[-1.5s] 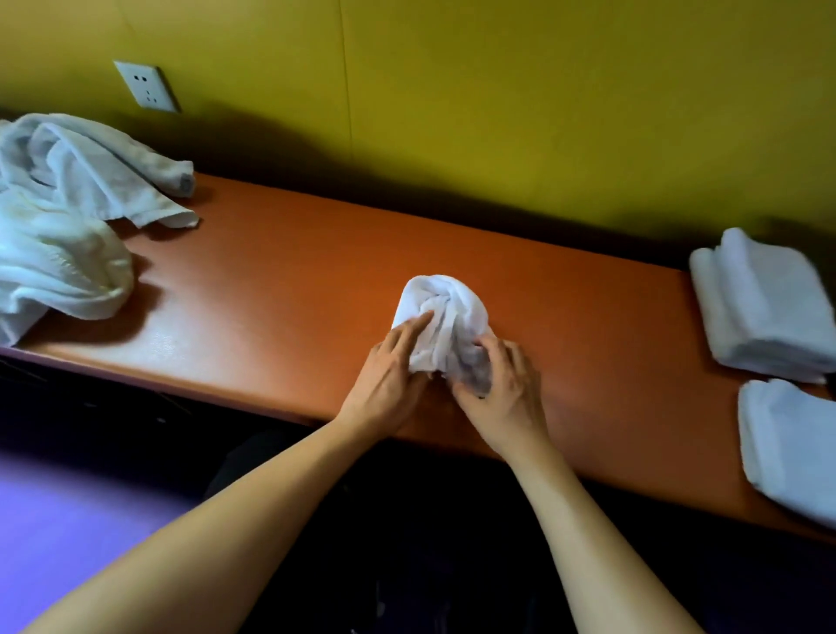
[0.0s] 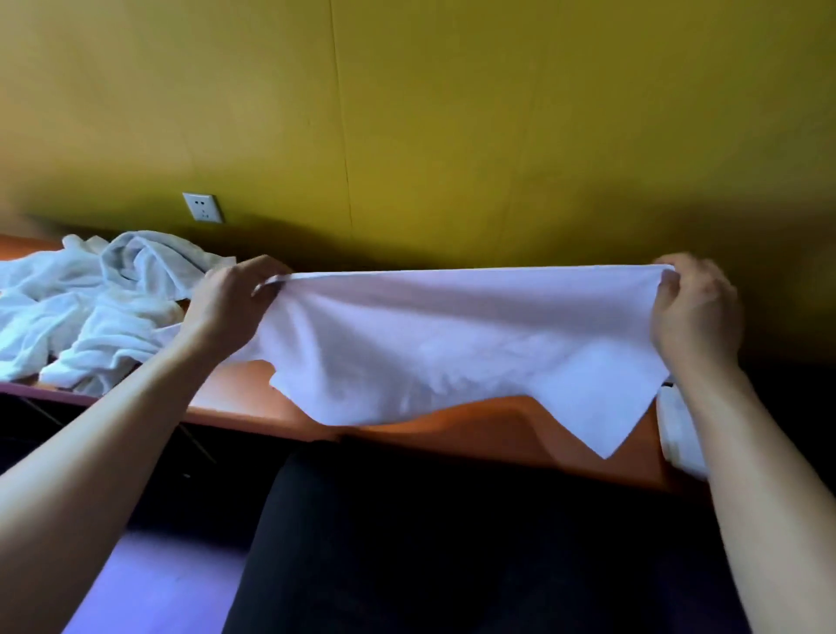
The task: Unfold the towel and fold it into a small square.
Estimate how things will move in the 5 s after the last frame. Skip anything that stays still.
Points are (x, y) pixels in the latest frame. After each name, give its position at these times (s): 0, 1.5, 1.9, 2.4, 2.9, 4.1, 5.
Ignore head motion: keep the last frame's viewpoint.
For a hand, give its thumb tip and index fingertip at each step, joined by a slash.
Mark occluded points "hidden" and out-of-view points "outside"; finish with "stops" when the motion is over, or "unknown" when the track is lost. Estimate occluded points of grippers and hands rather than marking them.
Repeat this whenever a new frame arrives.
white towel: (464, 340) (432, 339) (432, 339) (446, 342) (452, 345) (359, 353) (370, 358)
left hand: (275, 284)/(284, 275) (363, 324)/(363, 304) (504, 416)/(511, 400) (554, 427)/(562, 427) (594, 396)/(577, 400) (280, 353)/(289, 372) (284, 391)/(274, 397)
right hand: (674, 280)/(660, 267) (555, 343)/(559, 332) (557, 357)/(559, 345) (563, 333)/(579, 342) (583, 330)/(593, 342) (355, 252)/(352, 261) (435, 422)/(445, 427)

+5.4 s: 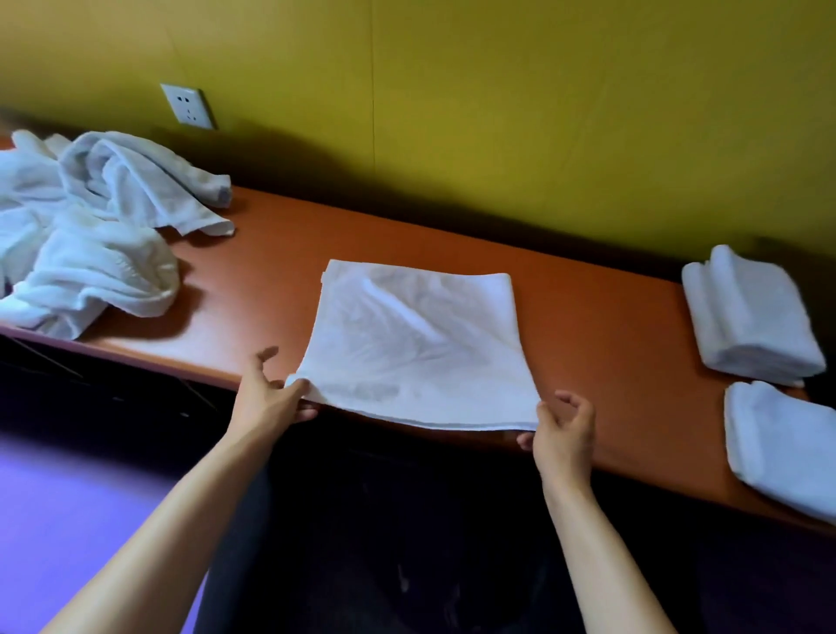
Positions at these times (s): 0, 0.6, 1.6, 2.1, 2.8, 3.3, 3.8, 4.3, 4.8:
white towel: (415, 346) (443, 360) (443, 342) (448, 343) (460, 348) (460, 388) (454, 370) (460, 377) (532, 390)
left hand: (302, 384)/(286, 356) (319, 366)/(320, 373) (397, 340)/(396, 320) (453, 367)/(440, 344) (427, 437)/(439, 409) (418, 363)/(415, 371) (412, 346)/(392, 331) (422, 371)/(402, 358) (498, 384)/(485, 349)
right hand: (546, 406)/(554, 397) (580, 399)/(586, 397) (521, 326)/(514, 308) (496, 399)/(501, 379) (500, 456)/(492, 407) (502, 390)/(497, 388) (497, 345)/(506, 355) (505, 377)/(513, 397) (582, 394)/(576, 399)

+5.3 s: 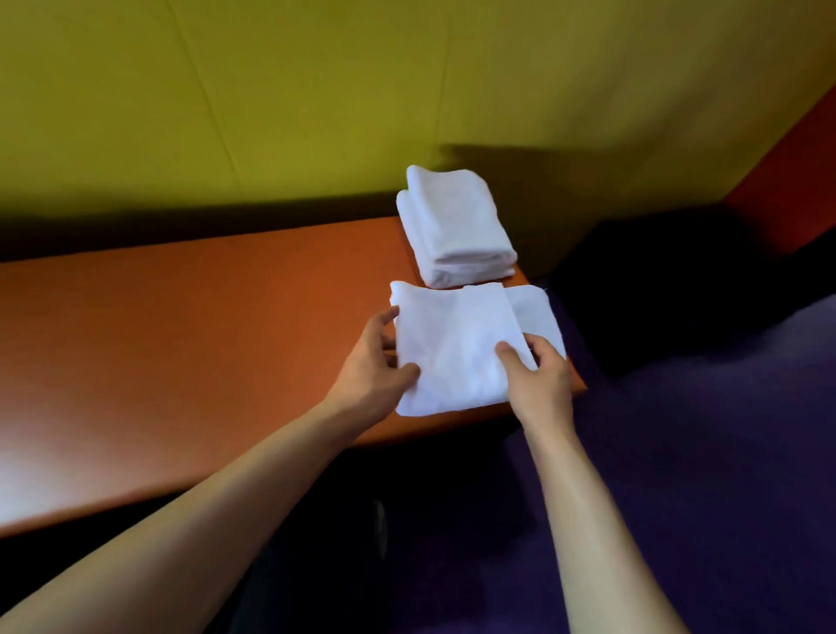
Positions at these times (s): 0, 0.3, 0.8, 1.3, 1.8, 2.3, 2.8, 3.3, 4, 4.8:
white towel: (457, 348) (511, 325) (498, 331) stops
left hand: (415, 366)/(399, 308) (482, 337)/(464, 279) (460, 362)/(460, 334) (279, 399)/(276, 366) outside outside outside outside outside outside
right hand: (504, 344)/(505, 341) (555, 327)/(580, 311) (514, 342)/(524, 317) (337, 363)/(335, 327) (34, 428)/(35, 386) outside outside outside outside outside

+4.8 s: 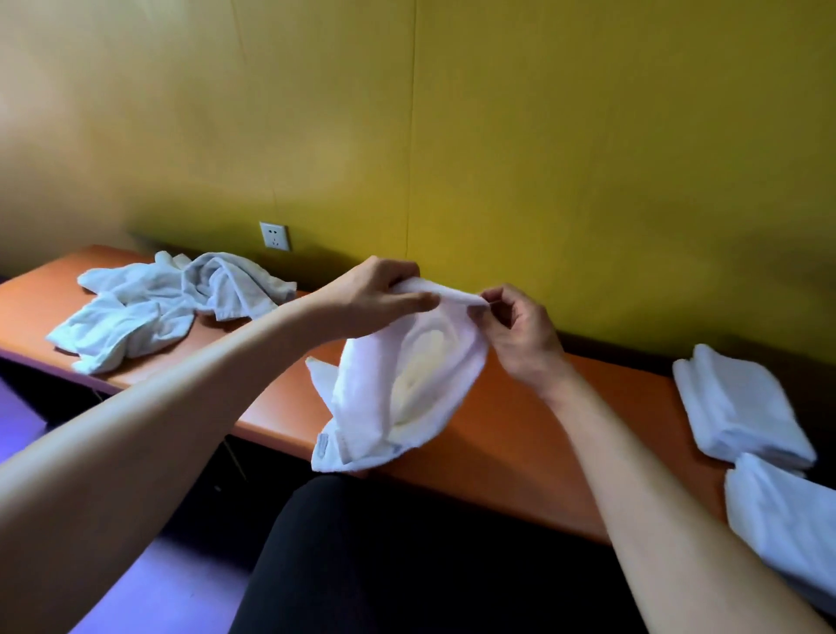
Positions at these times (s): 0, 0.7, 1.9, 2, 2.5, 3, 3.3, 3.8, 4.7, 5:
white towel with yellowish stain: (398, 373) (479, 383) (461, 389) (460, 393) (459, 404) (454, 403) (454, 403) (452, 409) (505, 424) (531, 420)
left hand: (436, 304)/(396, 301) (354, 202)/(315, 198) (316, 272)/(326, 270) (327, 279)/(338, 280) (371, 314)/(368, 289) (411, 404)/(402, 382) (409, 415)/(400, 392) (613, 551)/(617, 518) (687, 496)/(669, 496) (667, 443)/(654, 469)
right hand: (467, 307)/(471, 309) (664, 376)/(722, 374) (672, 333)/(666, 321) (653, 335)/(648, 330) (610, 348)/(620, 341) (603, 445)/(620, 431) (614, 473)/(635, 454) (640, 419)/(650, 417) (689, 361)/(691, 376) (695, 320)/(697, 343)

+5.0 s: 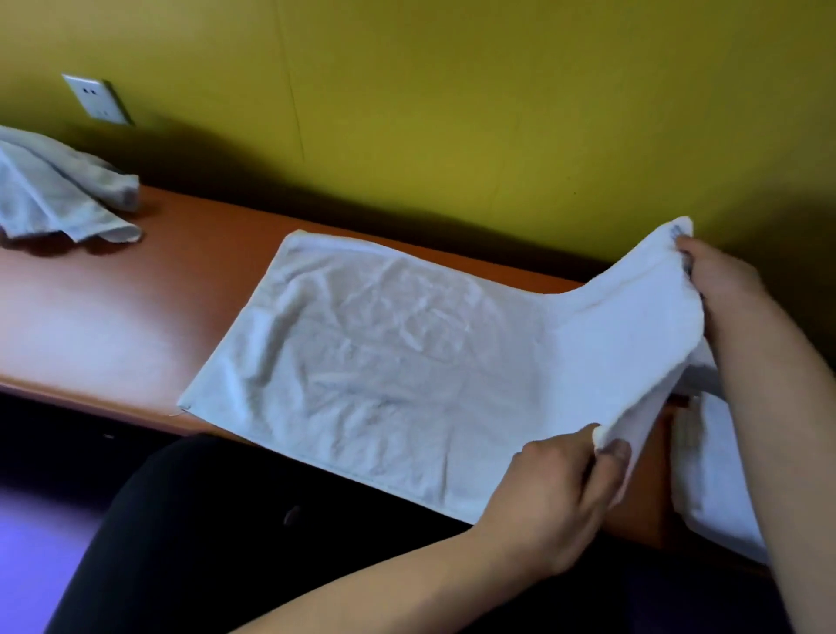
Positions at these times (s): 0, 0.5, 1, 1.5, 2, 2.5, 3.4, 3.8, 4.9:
white towel with yellowish stain: (451, 373) (369, 358) (339, 371) (343, 350) (337, 358) (320, 402) (352, 349) (355, 352) (371, 375)
left hand: (625, 441)/(600, 477) (309, 361)/(313, 383) (183, 368)/(180, 392) (187, 388)/(173, 385) (179, 393)/(175, 403) (147, 461)/(148, 427) (228, 276)/(223, 295) (266, 304)/(259, 289) (340, 542)/(346, 461)
right hand: (680, 231)/(677, 264) (419, 183)/(417, 181) (292, 201)/(291, 206) (407, 398)/(420, 389) (435, 455)/(450, 450) (471, 483)/(474, 488) (466, 291)/(471, 297) (433, 315)/(435, 285) (388, 445)/(421, 415)

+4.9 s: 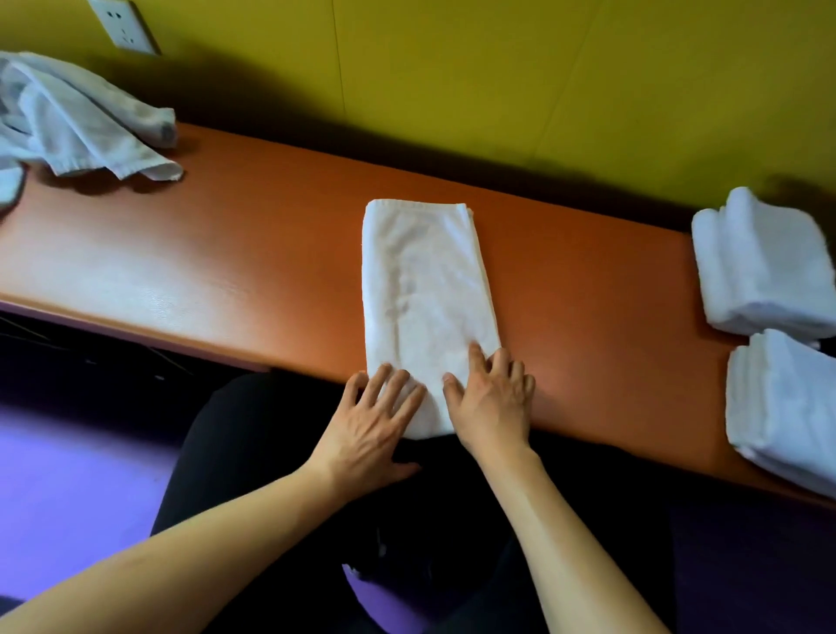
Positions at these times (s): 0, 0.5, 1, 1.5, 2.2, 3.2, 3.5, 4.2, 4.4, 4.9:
white towel with yellowish stain: (426, 314) (421, 321) (426, 343) (421, 315) (452, 346) outside outside outside outside hidden
left hand: (406, 465)/(406, 394) (370, 397)/(379, 380) (358, 309)/(357, 327) (377, 303)/(346, 257) (405, 326)/(392, 298) outside/(825, 320) outside (617, 394)/(618, 365) (510, 381)/(511, 348) (256, 315)/(257, 288)
right hand: (447, 379)/(477, 352) (458, 436)/(472, 380) (474, 377)/(478, 353) (466, 301)/(484, 299) (508, 342)/(506, 362) outside outside (687, 385)/(694, 346) (587, 359)/(590, 321) (333, 287)/(331, 259)

